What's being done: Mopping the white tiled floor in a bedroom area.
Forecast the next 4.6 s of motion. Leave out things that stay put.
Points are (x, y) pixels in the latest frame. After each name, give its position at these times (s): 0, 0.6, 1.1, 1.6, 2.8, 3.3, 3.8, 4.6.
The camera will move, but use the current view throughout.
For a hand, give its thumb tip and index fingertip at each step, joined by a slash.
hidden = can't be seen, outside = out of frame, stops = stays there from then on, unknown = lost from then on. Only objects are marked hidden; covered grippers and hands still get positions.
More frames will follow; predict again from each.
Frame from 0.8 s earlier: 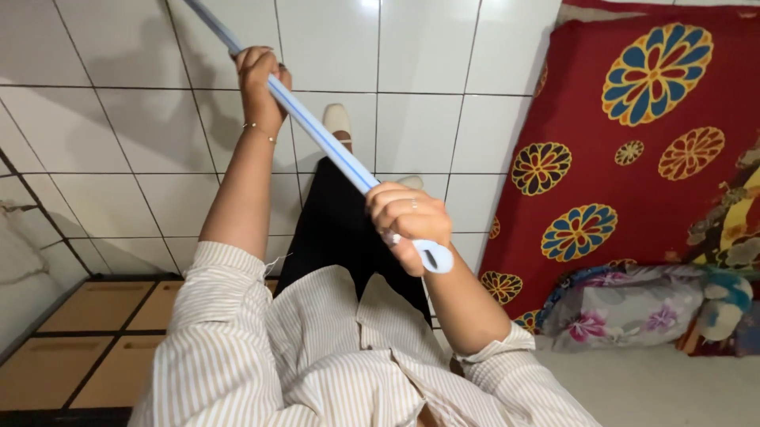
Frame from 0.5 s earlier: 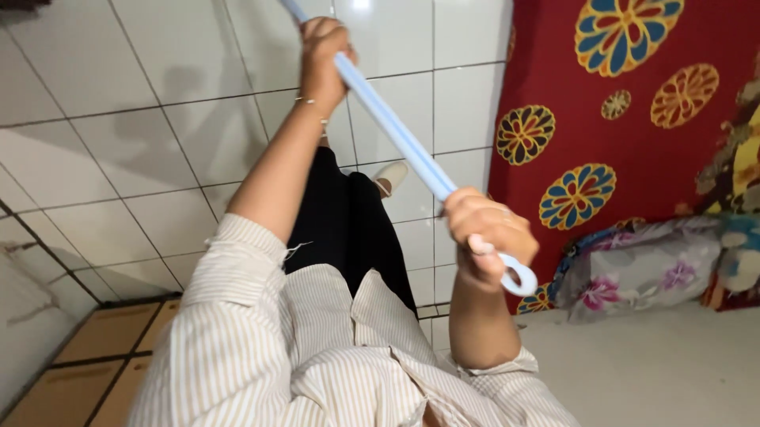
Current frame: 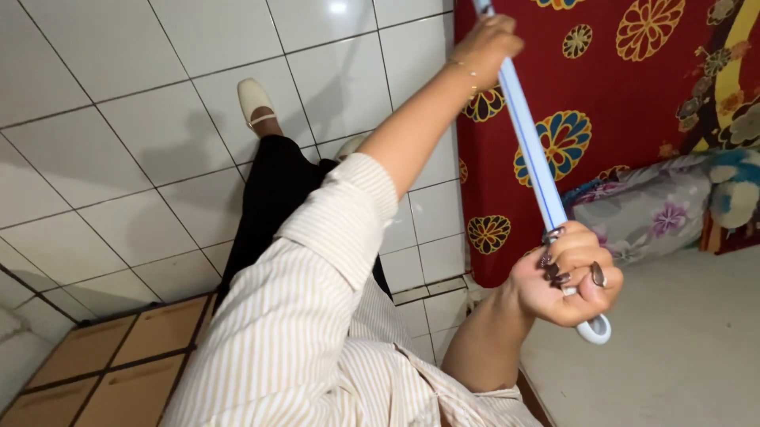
mop with light blue handle: (522, 121) (450, 116) (121, 144) (7, 163) (131, 134) (376, 186) (436, 204) (449, 109)
left hand: (502, 56)/(505, 59) (424, 45)/(417, 46) (142, 74)/(131, 85) (50, 98)/(39, 111) (151, 82)/(143, 90) (358, 109)/(355, 111) (434, 121)/(424, 131) (433, 28)/(428, 37)
right hand: (591, 272)/(578, 281) (562, 283)/(563, 286) (135, 305)/(176, 292) (8, 331)/(48, 319) (194, 268)/(229, 266) (448, 341)/(444, 341) (455, 330)/(448, 332) (480, 224)/(468, 232)

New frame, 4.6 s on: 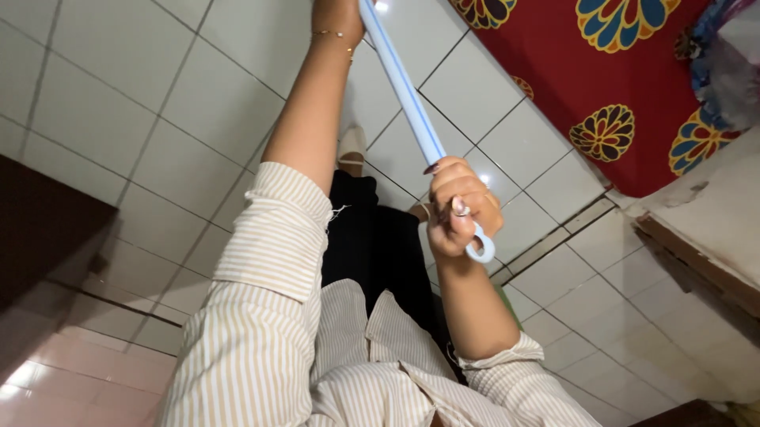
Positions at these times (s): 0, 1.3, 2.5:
mop with light blue handle: (395, 74) (386, 77) (450, 191)
left hand: outside/(361, 2) (365, 18)/(361, 24) (414, 139)/(409, 135)
right hand: (456, 200)/(452, 212) (462, 233)/(452, 238) (539, 337)/(530, 339)

